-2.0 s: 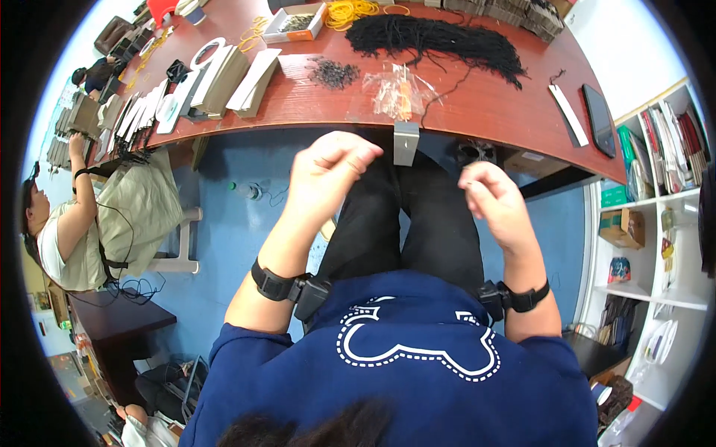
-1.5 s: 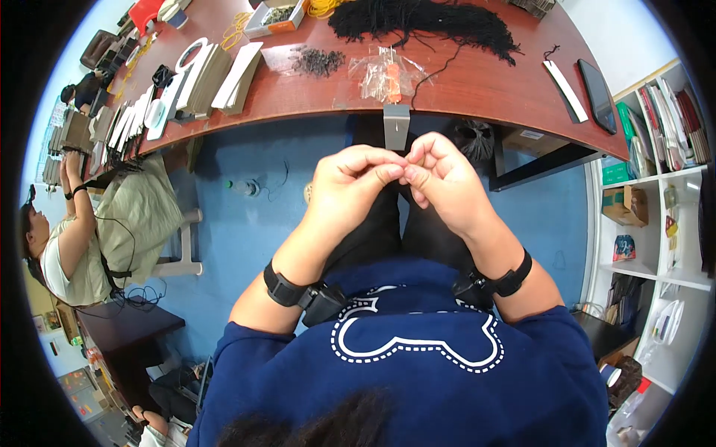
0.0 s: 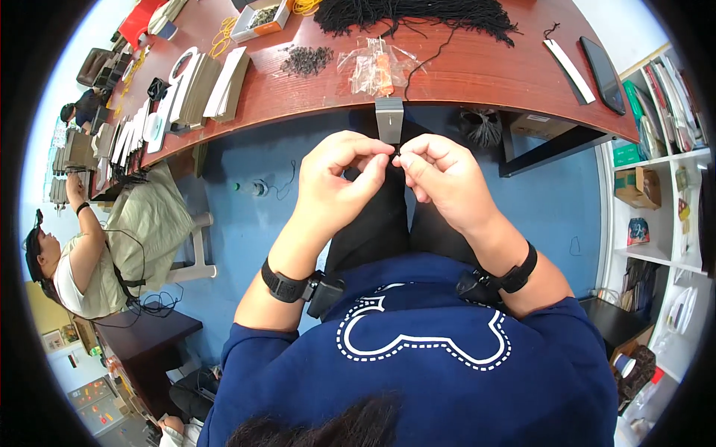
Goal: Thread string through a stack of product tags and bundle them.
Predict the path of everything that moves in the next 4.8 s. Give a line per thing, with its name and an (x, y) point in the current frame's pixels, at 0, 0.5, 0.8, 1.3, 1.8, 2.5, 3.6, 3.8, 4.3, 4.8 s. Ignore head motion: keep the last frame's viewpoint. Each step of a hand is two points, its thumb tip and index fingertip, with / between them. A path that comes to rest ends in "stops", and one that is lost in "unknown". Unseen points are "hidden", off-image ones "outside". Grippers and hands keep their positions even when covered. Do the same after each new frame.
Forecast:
black string: (397, 153) (394, 158) (394, 157) (400, 157) (402, 164) (399, 165) (394, 152) (387, 149) (393, 182) (391, 197)
left hand: (375, 158)/(385, 149) (383, 155)/(383, 155) (386, 167)/(375, 146) (388, 165)/(384, 167) (390, 173)/(387, 169) (388, 179)/(387, 173) (389, 157)/(395, 150) (384, 154)/(391, 151) (395, 189)/(394, 188) (392, 203)/(388, 206)
right hand: (405, 159)/(398, 163) (397, 166)/(394, 171) (402, 159)/(397, 160) (408, 161)/(405, 164) (405, 167)/(408, 177) (404, 164)/(403, 170) (404, 152)/(397, 158) (400, 154)/(393, 162) (400, 171)/(401, 163) (399, 202)/(395, 196)

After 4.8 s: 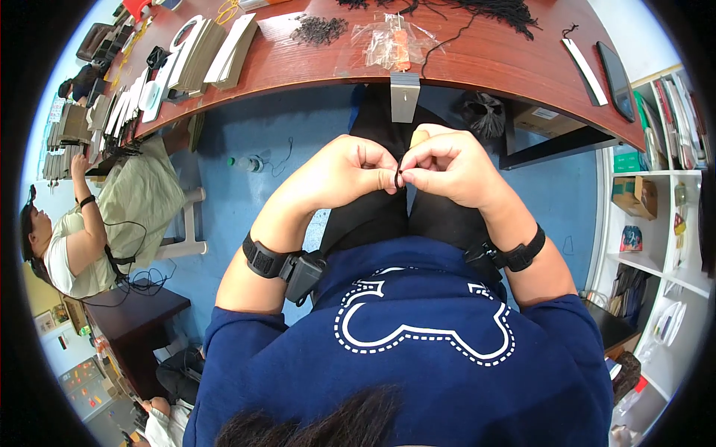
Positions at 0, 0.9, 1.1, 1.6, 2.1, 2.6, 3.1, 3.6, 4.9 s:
black string: (398, 177) (397, 160) (396, 158) (409, 152) (403, 149) (401, 146) (409, 163) (407, 160) (411, 108)
left hand: (399, 182)/(394, 185) (395, 163)/(395, 167) (394, 161)/(395, 164) (396, 158)/(392, 153) (395, 150)/(399, 142) (388, 144)/(388, 140) (399, 155)/(401, 151) (403, 154)/(406, 141) (382, 133)/(384, 117)
right hand: (407, 181)/(403, 175) (412, 171)/(419, 169) (410, 169)/(417, 163) (408, 160)/(413, 154) (409, 155)/(411, 150) (412, 150)/(414, 142) (415, 161)/(416, 157) (410, 163)/(406, 156) (423, 115)/(419, 101)

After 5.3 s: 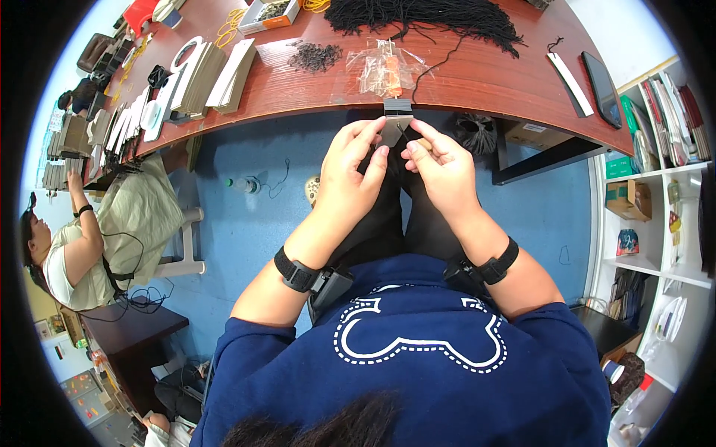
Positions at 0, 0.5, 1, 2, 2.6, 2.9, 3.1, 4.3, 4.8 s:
grey paper product tag: (396, 129) (400, 133) (412, 149) (409, 219) (403, 224) (422, 224) (468, 151) (579, 86) (579, 86)
black string: (403, 133) (401, 131) (415, 137) (414, 186) (410, 195) (403, 189) (460, 132) (559, 47) (559, 47)
left hand: (381, 150)/(385, 120) (393, 144)/(390, 132) (402, 130)/(402, 136) (404, 202)/(411, 184) (404, 196)/(397, 194) (369, 155)/(374, 165) (330, 120)/(335, 123) (393, 151)/(393, 151) (393, 149)/(391, 154)
right hand: (410, 148)/(409, 123) (410, 148)/(409, 150) (410, 153)/(412, 163) (408, 192)/(412, 180) (403, 189)/(401, 203) (412, 225)/(422, 215) (470, 169)/(474, 155) (405, 144)/(406, 142) (405, 146)/(407, 144)

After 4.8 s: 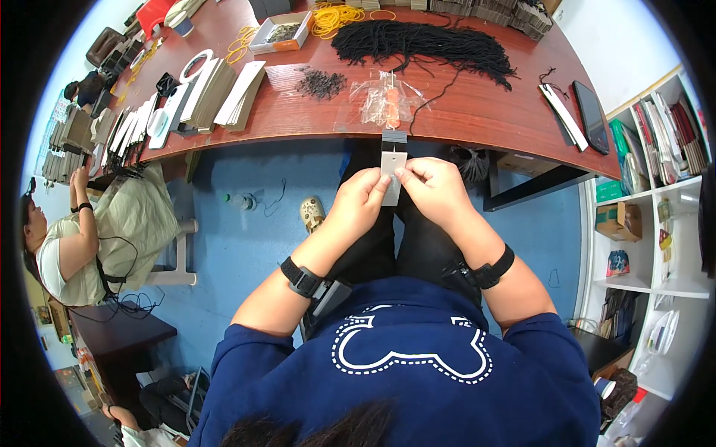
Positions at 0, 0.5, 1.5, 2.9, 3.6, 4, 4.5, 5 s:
grey paper product tag: (392, 178) (389, 167) (393, 158) stops
black string: (434, 97) (424, 112) (381, 180) (404, 192) (417, 188) (422, 192) (406, 207) (403, 199)
left hand: (389, 176)/(386, 180) (382, 168)/(378, 168) (299, 143)/(304, 135) (358, 133)/(363, 127) (298, 69)/(296, 65) (348, 126)/(348, 120) (388, 203)/(393, 197) (399, 205)/(392, 188)
right hand: (400, 173)/(402, 171) (427, 140)/(420, 120) (474, 212)/(469, 211) (410, 201)/(401, 201) (414, 195)/(406, 200) (418, 195)/(412, 201) (403, 207)/(402, 209) (405, 203)/(405, 201)

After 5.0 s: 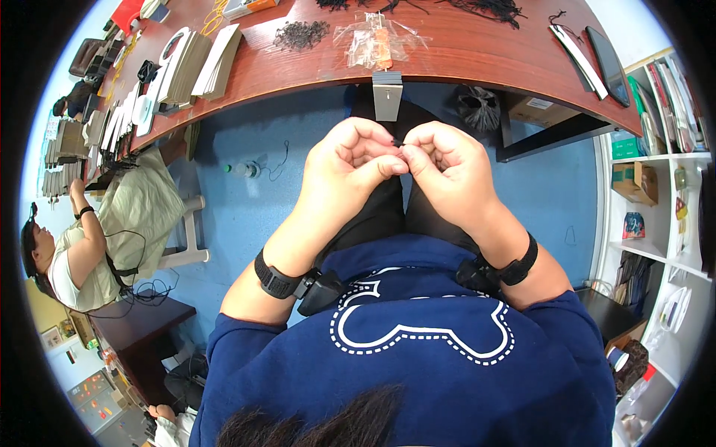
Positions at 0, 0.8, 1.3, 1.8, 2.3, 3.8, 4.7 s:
black string: (398, 145) (402, 143) (401, 144) (406, 146) (396, 132) (392, 162) (399, 158)
left hand: (399, 154)/(391, 136) (391, 149)/(384, 149) (392, 154)/(387, 153) (397, 148)/(397, 139) (391, 136)/(399, 128) (389, 165)/(385, 166) (389, 163)/(388, 163)
right hand: (406, 152)/(407, 150) (408, 152)/(413, 156) (405, 149)/(407, 153) (406, 149)/(405, 148) (407, 142)/(400, 148) (403, 166)/(403, 159) (404, 168)/(402, 157)

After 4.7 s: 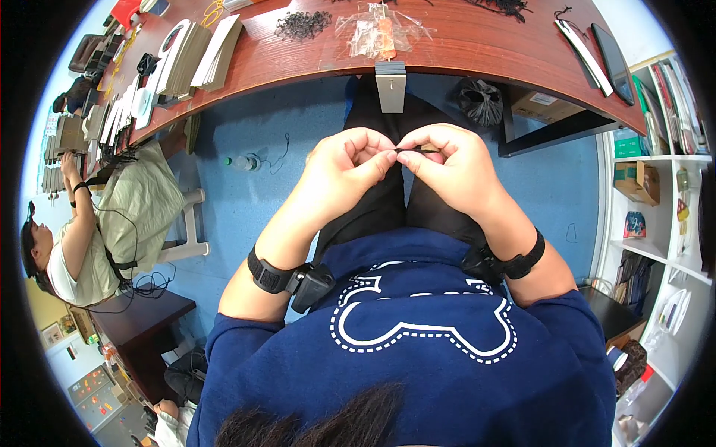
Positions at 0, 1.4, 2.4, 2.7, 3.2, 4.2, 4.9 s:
grey paper product tag: (390, 94) (390, 94) (390, 94) (390, 94) (390, 94) (388, 125) (414, 130)
black string: (401, 150) (398, 153) (399, 147) (398, 98) (402, 95) (397, 100) (413, 117)
left hand: (391, 154)/(390, 154) (388, 148)/(388, 146) (378, 149)/(379, 142) (390, 153)/(388, 153) (376, 118)/(373, 84) (393, 124)/(397, 115) (395, 110)/(400, 112)
right hand: (406, 160)/(404, 149) (408, 148)/(405, 144) (423, 142)/(412, 148) (409, 108)/(396, 109) (412, 111)/(412, 87) (414, 114)/(409, 128) (418, 127)/(423, 136)

